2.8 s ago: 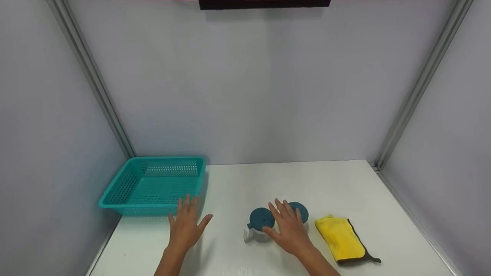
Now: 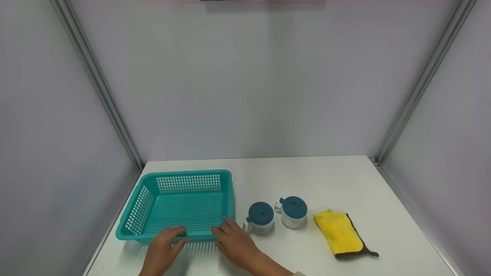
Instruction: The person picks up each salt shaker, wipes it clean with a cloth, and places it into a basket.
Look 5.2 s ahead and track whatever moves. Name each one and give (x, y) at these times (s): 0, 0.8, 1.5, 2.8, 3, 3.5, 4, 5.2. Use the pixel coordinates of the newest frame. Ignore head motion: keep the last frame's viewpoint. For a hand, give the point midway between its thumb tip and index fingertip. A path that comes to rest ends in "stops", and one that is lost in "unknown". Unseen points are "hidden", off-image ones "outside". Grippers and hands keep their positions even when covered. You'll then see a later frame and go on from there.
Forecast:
left hand: (186, 235) (166, 238) (177, 226) (229, 214) (235, 213) (249, 209) (259, 205) (258, 206)
right hand: (211, 235) (211, 236) (218, 231) (269, 207) (282, 203) (327, 196) (339, 207) (324, 218)

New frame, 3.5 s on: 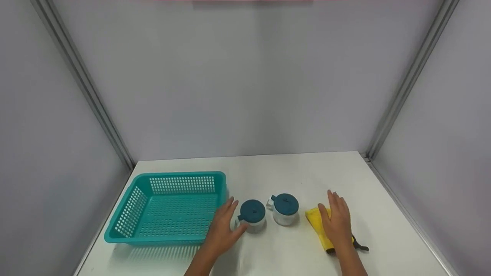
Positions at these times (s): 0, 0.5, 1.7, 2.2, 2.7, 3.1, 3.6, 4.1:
left hand: (243, 211) (253, 207) (252, 209) (247, 212) (247, 215) (246, 219) stops
right hand: (322, 199) (334, 210) (319, 220) (318, 222) (316, 223) (317, 224) (323, 223) (322, 223)

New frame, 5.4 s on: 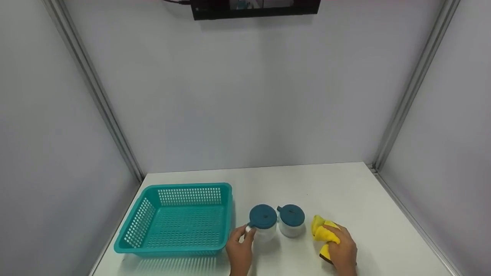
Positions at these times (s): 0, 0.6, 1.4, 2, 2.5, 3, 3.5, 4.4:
glass salt shaker with blue lid: (263, 222) (261, 217) (255, 212) (254, 209) (253, 210) (255, 211) (254, 209) (251, 205)
yellow cloth with dark trim: (326, 235) (310, 230) (295, 230) (286, 223) (278, 226) (276, 228) (274, 228) (264, 232)
left hand: (252, 227) (249, 221) (243, 215) (241, 213) stops
right hand: (329, 233) (312, 228) (293, 222) (286, 210) (277, 211) (274, 216) (271, 217) (259, 221)

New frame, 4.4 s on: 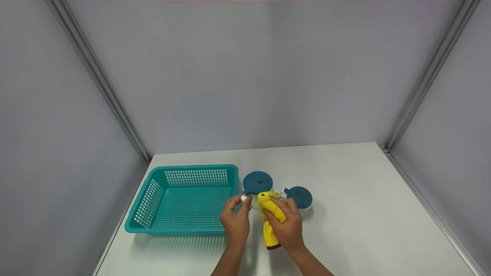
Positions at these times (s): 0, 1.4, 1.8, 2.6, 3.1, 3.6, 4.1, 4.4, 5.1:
yellow cloth with dark trim: (271, 215) (273, 211) (279, 204) (284, 194) (283, 195) (282, 197) (280, 199) (280, 199) (276, 200)
right hand: (265, 205) (272, 200) (279, 191) (286, 182) (285, 181) (285, 182) (283, 184) (283, 186) (277, 189)

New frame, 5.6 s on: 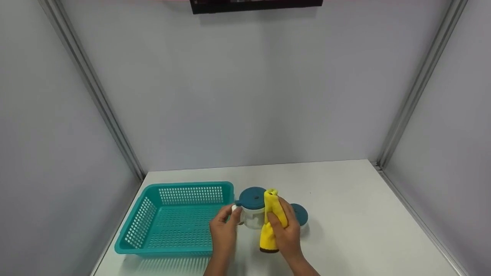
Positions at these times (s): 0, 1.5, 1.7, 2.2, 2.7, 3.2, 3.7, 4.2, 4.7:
yellow cloth with dark trim: (272, 217) (276, 210) (276, 209) (277, 207) (278, 209) (278, 212) (273, 217) (273, 217) (273, 213)
right hand: (272, 204) (276, 197) (276, 196) (278, 194) (280, 196) (283, 199) (277, 204) (277, 203) (276, 200)

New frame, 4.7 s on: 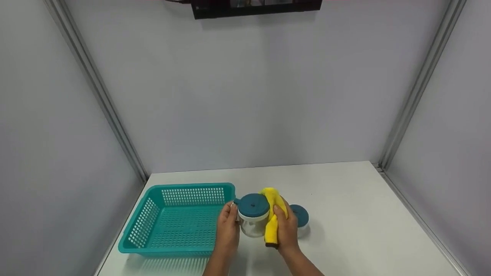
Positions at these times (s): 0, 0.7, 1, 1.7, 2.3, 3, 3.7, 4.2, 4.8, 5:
yellow cloth with dark trim: (273, 213) (274, 211) (275, 211) (274, 211) (274, 207) (275, 208) (269, 209) (268, 210) (265, 211) (263, 211)
right hand: (276, 200) (269, 200) (268, 199) (263, 199) (274, 196) (280, 196) (273, 202) (270, 204) (266, 208) (264, 209)

